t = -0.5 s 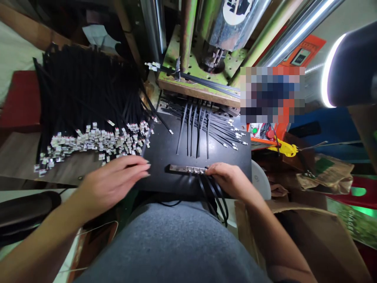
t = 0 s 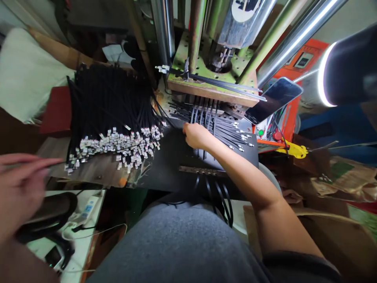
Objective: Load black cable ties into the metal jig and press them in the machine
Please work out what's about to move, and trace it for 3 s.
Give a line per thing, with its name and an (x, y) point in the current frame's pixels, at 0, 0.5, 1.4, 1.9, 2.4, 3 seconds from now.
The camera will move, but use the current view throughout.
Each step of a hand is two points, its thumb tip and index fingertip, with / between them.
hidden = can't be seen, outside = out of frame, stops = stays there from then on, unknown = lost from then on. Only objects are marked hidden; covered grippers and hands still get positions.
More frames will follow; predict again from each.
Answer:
slotted metal jig bar: (199, 171) (209, 171) (199, 173) (199, 173) (199, 173) hidden
slotted metal jig bar: hidden (208, 91) hidden hidden (214, 104) (232, 154)
bunch of black cable ties: (203, 116) (203, 116) (195, 132) (197, 134) (199, 137) (223, 165)
bunch of black cable ties: (216, 197) (215, 200) (200, 186) stops
right hand: (186, 135)/(188, 135) (247, 176)/(242, 177) (205, 86)/(204, 84) unknown

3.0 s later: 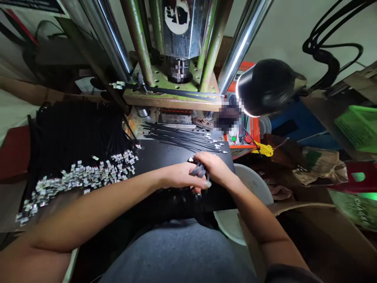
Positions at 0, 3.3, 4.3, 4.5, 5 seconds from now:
slotted metal jig bar: (197, 169) (164, 204) stops
left hand: (210, 181)/(204, 187) (130, 231)/(135, 232) (98, 164)/(116, 156) (95, 162)/(110, 161) (124, 224)/(136, 217)
right hand: (203, 163)/(195, 159) (219, 223)/(214, 220) (114, 147)/(129, 154) (111, 145)/(121, 148) (220, 174)/(220, 178)

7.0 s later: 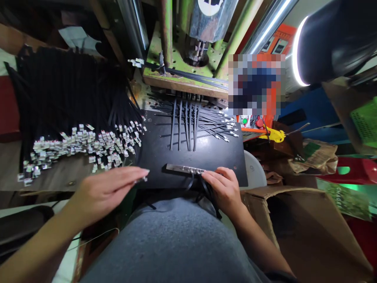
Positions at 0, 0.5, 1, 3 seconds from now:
bunch of black cable ties: (205, 193) (209, 193) (202, 197) (183, 123)
right hand: (210, 179)/(202, 175) (218, 177)/(213, 173) (211, 177)/(207, 170) (214, 70)/(215, 73)

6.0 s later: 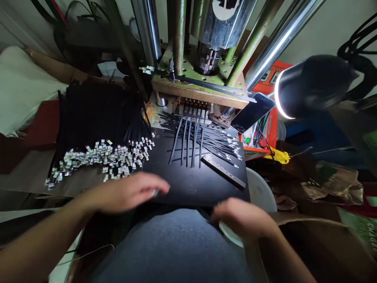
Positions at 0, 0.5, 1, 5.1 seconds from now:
slotted metal jig bar: (224, 171) (224, 171) (224, 171) (187, 185)

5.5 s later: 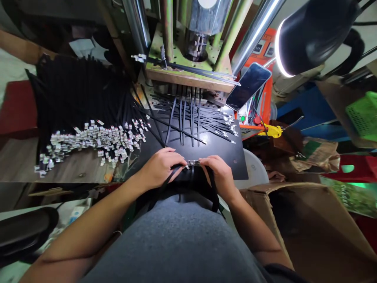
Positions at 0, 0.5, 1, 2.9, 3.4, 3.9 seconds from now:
slotted metal jig bar: hidden (190, 80) (190, 80) hidden hidden (192, 91)
bunch of black cable ties: (184, 119) (184, 119) (184, 119) (179, 117) (188, 106) (188, 115)
bunch of black cable ties: (206, 187) (205, 187) (196, 184) (193, 175) stops
left hand: (184, 167)/(187, 166) (186, 165)/(189, 165) (179, 162)/(187, 160) (177, 81)/(178, 72) unknown
right hand: (203, 165)/(199, 165) (209, 166)/(203, 163) (208, 167)/(201, 166) (187, 62)/(185, 76) (220, 90)/(219, 92) (215, 98)/(214, 88)

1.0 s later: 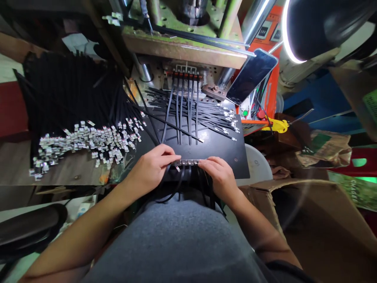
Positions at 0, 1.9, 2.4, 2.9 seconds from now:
slotted metal jig bar: (184, 74) hidden hidden (190, 85)
bunch of black cable ties: (181, 110) (175, 115) (183, 104) (183, 113)
bunch of black cable ties: (194, 186) (191, 175) stops
left hand: (175, 163)/(184, 161) (173, 76)/(174, 65) unknown
right hand: (206, 168)/(198, 167) (183, 53)/(182, 69) (219, 83)/(219, 85) (214, 92)/(213, 82)

